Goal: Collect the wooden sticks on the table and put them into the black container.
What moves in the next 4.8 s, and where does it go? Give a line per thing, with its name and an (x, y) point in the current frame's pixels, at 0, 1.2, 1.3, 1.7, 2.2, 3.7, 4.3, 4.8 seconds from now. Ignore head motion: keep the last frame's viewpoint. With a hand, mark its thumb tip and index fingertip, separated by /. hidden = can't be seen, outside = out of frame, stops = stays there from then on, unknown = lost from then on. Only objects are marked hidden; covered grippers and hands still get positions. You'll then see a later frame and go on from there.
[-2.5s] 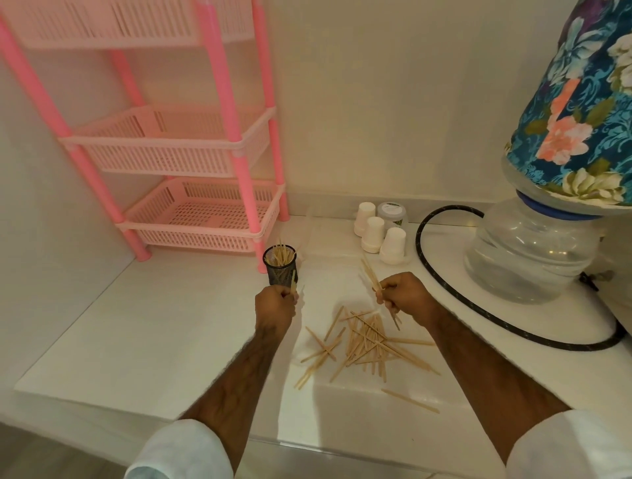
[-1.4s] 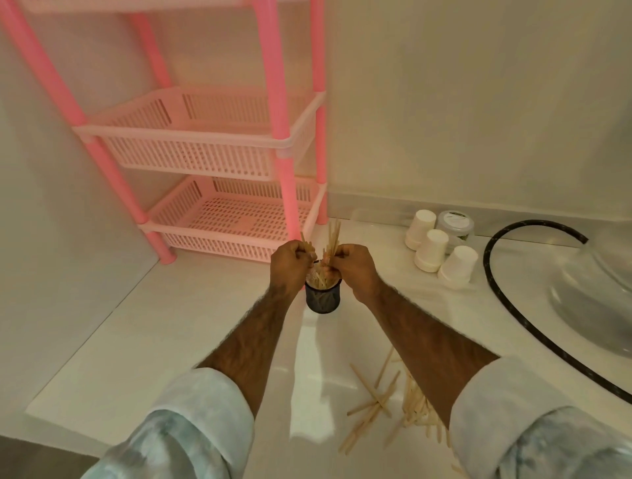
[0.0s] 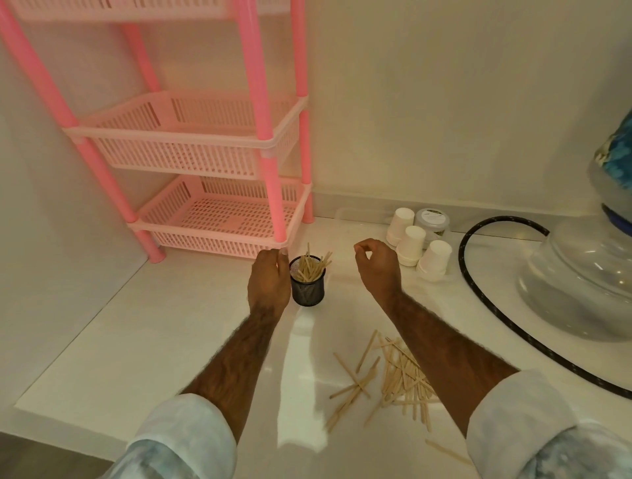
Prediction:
bunch of wooden sticks: (355, 393) (371, 385) (371, 385) (378, 390) (383, 394) (388, 391) (375, 371) (371, 360)
bunch of wooden sticks: (458, 413) (458, 413) (458, 413) (448, 410) (449, 408) (449, 400) (446, 383) (442, 375)
left hand: (279, 253)/(281, 260) (373, 394)/(360, 386) (377, 397)/(360, 388) (399, 410)/(374, 396) (374, 399)/(370, 391) (371, 393)/(375, 390) (366, 387)/(368, 386) (360, 377)/(366, 369)
right hand: (362, 250)/(357, 251) (470, 404)/(462, 389) (462, 401)/(456, 380) (435, 409)/(453, 394) (462, 402)/(455, 397) (463, 395)/(453, 393) (459, 388)/(451, 390) (454, 383)/(448, 386)

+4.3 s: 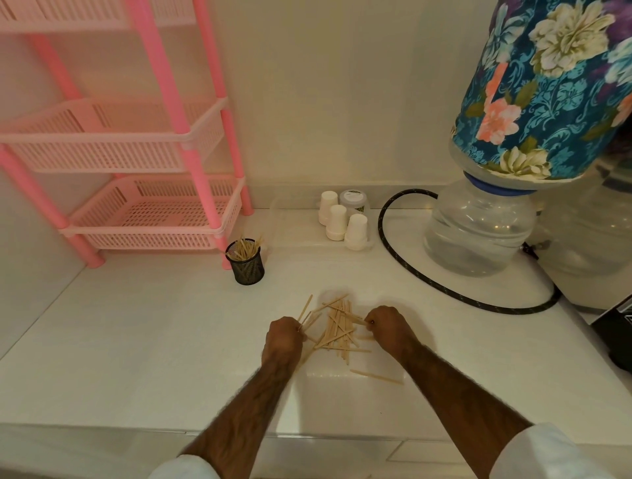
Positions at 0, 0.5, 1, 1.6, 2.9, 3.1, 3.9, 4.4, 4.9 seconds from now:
bunch of wooden sticks: (307, 324) (303, 316) (297, 314) (225, 257) (235, 245) (238, 247) hidden hidden hidden
bunch of wooden sticks: (360, 320) (357, 315) (348, 310) (287, 250) (245, 243) (247, 246) hidden hidden hidden
bunch of wooden sticks: hidden hidden hidden hidden hidden hidden (309, 345) (310, 350) (301, 330)
left hand: (300, 337)/(301, 337) (293, 330)/(299, 324) (280, 324)/(292, 325) (220, 263)/(229, 260) (230, 235)/(231, 233) (229, 236)/(230, 233) (317, 352)/(300, 353) (289, 356)/(295, 356) (282, 356)/(285, 359)
right hand: (374, 324)/(369, 329) (369, 322)/(367, 325) (363, 320)/(358, 323) (292, 261)/(290, 264) (248, 235)/(244, 238) (259, 234)/(255, 235) (370, 347)/(377, 345) (385, 351)/(385, 354) (393, 343)/(386, 342)

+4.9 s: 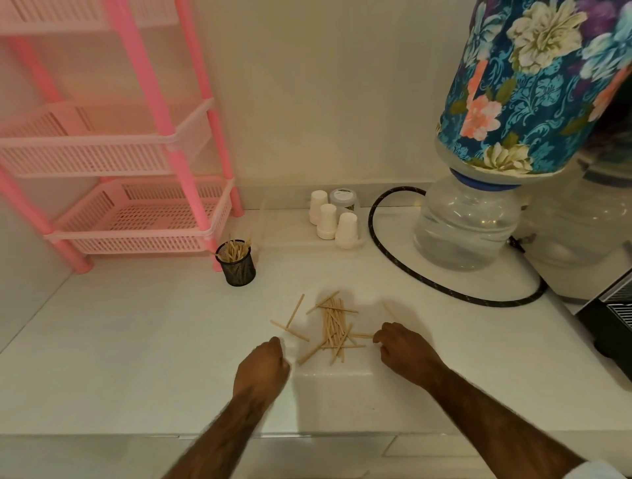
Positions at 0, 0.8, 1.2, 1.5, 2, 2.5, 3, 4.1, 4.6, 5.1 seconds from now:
bunch of wooden sticks: (292, 329) (293, 317) (296, 322) (300, 331) (300, 333) (303, 339) (306, 339) (290, 314) (278, 301) (245, 285)
bunch of wooden sticks: (368, 336) (362, 335) (362, 336) (362, 336) (364, 336) (366, 337) (365, 336) (378, 316) (370, 312) (329, 278)
left hand: (274, 356)/(277, 359) (285, 319)/(290, 326) (288, 328)/(285, 333) (286, 325)/(287, 332) (287, 332)/(288, 340) (307, 348)/(293, 343) (291, 341)/(290, 340) (274, 328)/(283, 331) (269, 315)/(279, 312) (239, 291)/(247, 287)
right hand: (384, 339)/(377, 338) (373, 327)/(372, 331) (375, 326)/(373, 329) (374, 329)/(372, 329) (376, 328)/(374, 330) (374, 333)/(373, 332) (379, 333)/(375, 333) (382, 324)/(383, 330) (375, 321)/(370, 324) (334, 285)/(329, 286)

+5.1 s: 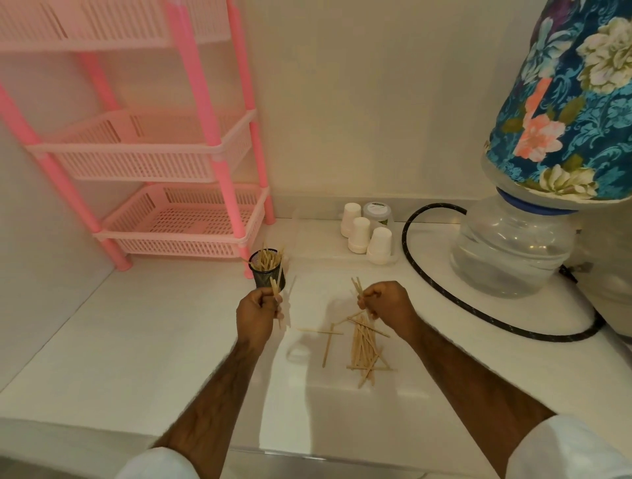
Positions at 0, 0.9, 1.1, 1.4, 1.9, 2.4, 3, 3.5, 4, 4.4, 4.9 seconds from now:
bunch of wooden sticks: (278, 296) (258, 246) (261, 251) (262, 259) (259, 257) hidden hidden hidden hidden hidden hidden
bunch of wooden sticks: (362, 295) (273, 239) (273, 241) (275, 253) (269, 254) hidden hidden hidden hidden hidden hidden
left hand: (271, 302)/(280, 298) (255, 246)/(253, 243) (260, 252)/(256, 249) (263, 266)/(261, 263) (259, 260)/(259, 251) (259, 287)/(259, 281) (319, 337)/(318, 330) (341, 341)/(333, 343) (350, 340)/(342, 337) (332, 347)/(336, 316) (331, 346)/(332, 342)
right hand: (368, 303)/(363, 304) (272, 241)/(273, 242) (271, 243)/(272, 242) (274, 254)/(277, 254) (268, 249)/(268, 246) (329, 258)/(325, 257) (455, 344)/(455, 348) (409, 349)/(406, 346) (374, 328)/(375, 325) (367, 324)/(358, 311) (396, 330)/(380, 324)

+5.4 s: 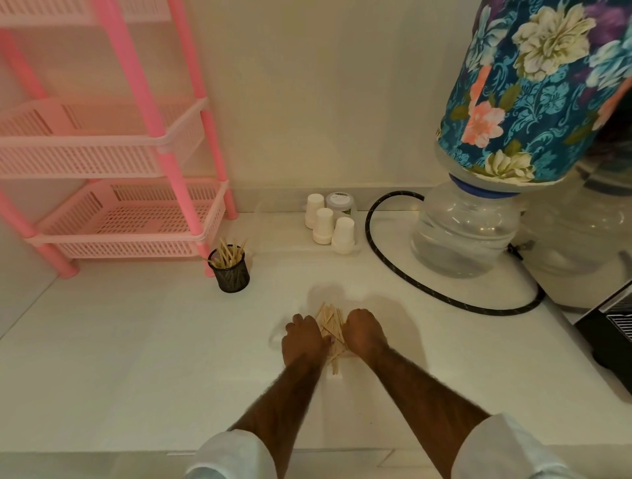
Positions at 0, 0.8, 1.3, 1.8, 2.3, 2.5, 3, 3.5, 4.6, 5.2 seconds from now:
bunch of wooden sticks: (324, 321) (323, 318) (324, 316) (321, 313) (315, 306) (309, 300) (300, 287) (298, 280) (297, 268) (210, 236)
bunch of wooden sticks: (339, 326) (340, 319) (333, 316) (332, 316) (341, 307) (344, 303) (339, 292) (331, 285) (331, 272) (272, 243)
left hand: (332, 335)/(311, 326) (327, 330)/(311, 323) (321, 325)/(311, 321) (310, 323)/(309, 318) (305, 314)/(305, 313) (301, 308)/(304, 309) (291, 298)/(297, 301) (289, 287)/(299, 289) (289, 271)/(301, 270) (204, 238)/(212, 233)
right hand: (344, 323)/(351, 325) (329, 325)/(346, 323) (336, 324)/(342, 320) (341, 315)/(342, 313) (343, 314)/(345, 318) (349, 314)/(350, 320) (344, 304)/(340, 308) (330, 293)/(329, 292) (326, 275)/(326, 276) (272, 247)/(268, 248)

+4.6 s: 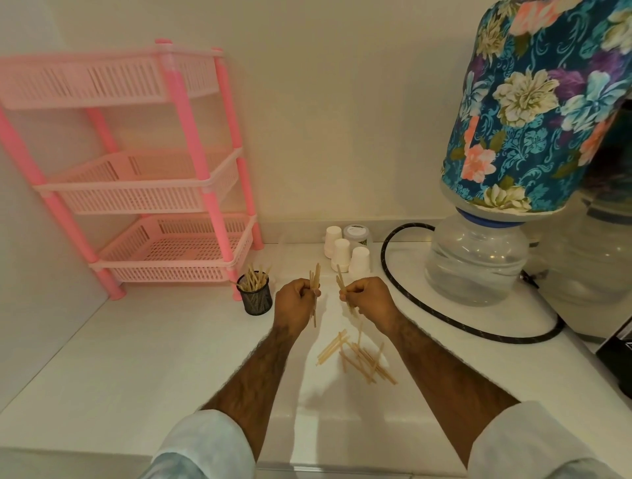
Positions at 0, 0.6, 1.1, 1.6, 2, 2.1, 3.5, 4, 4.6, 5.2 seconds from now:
bunch of wooden sticks: (315, 289) (241, 260) (232, 251) (247, 271) (250, 278) (250, 278) hidden hidden hidden hidden
bunch of wooden sticks: (346, 293) (293, 267) (256, 253) (256, 268) (257, 274) (255, 274) hidden hidden hidden hidden
left hand: (308, 292)/(319, 291) (235, 262)/(243, 258) (234, 250)/(234, 251) (241, 269)/(240, 266) (246, 278)/(244, 275) (245, 275)/(246, 272) (335, 347)/(334, 348) (331, 350)/(332, 351) (323, 355)/(327, 353) (350, 347)/(330, 343)
right hand: (341, 296)/(341, 297) (293, 271)/(290, 272) (256, 257)/(253, 256) (254, 272)/(253, 271) (253, 283)/(255, 282) (253, 277)/(255, 277) (371, 343)/(364, 340) (376, 347)/(366, 337) (379, 352)/(367, 336) (358, 367)/(378, 367)

